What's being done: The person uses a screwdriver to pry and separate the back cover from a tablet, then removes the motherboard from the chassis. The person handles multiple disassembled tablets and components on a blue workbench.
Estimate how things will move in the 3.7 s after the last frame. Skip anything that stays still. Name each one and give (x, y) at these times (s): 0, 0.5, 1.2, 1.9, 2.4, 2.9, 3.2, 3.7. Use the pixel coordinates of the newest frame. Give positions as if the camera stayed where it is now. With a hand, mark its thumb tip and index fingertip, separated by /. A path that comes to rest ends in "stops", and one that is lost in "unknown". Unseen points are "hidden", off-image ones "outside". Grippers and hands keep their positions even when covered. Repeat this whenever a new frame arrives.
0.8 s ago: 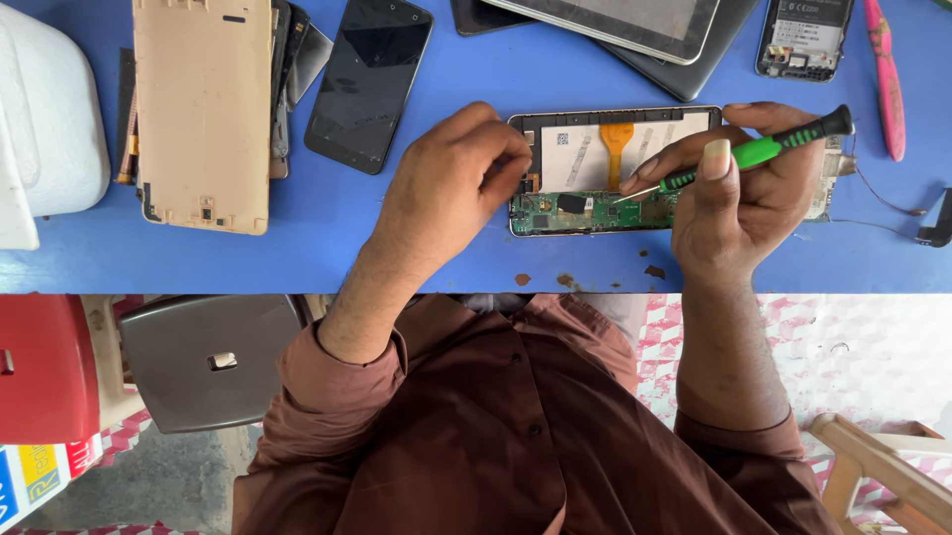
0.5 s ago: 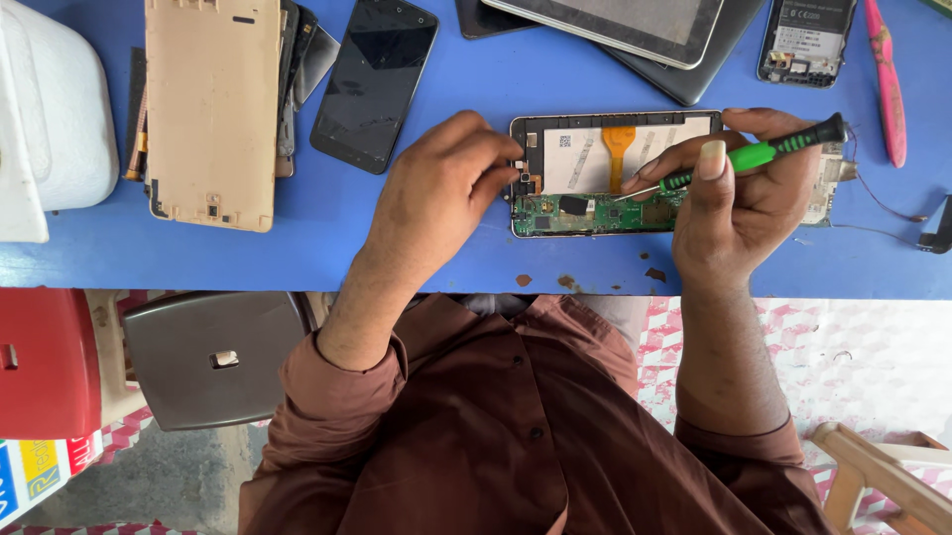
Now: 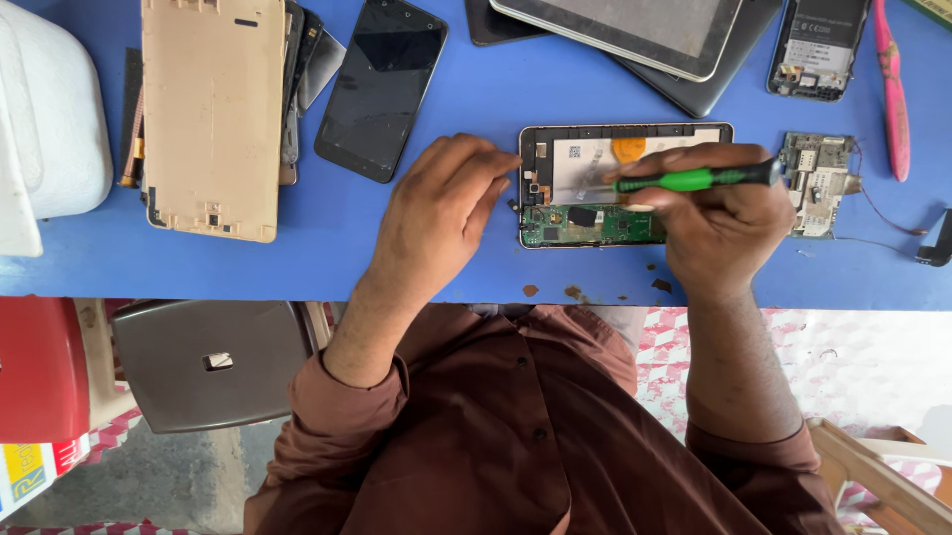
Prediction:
green and black screwdriver: (672, 181) (625, 136) (618, 140) (612, 135) (610, 133) (613, 144) (609, 172) hidden
left hand: (509, 183)/(513, 160) (502, 190)/(504, 171) (501, 196)/(506, 176) (502, 192)/(500, 186) (501, 191)/(498, 184) (503, 194)/(502, 178) stops
right hand: (667, 160)/(675, 160) (598, 134)/(615, 121) (583, 133)/(609, 129) (587, 124)/(601, 127) (586, 120)/(598, 126) (606, 134)/(653, 118) (612, 189)/(611, 157) (590, 175)/(556, 160)

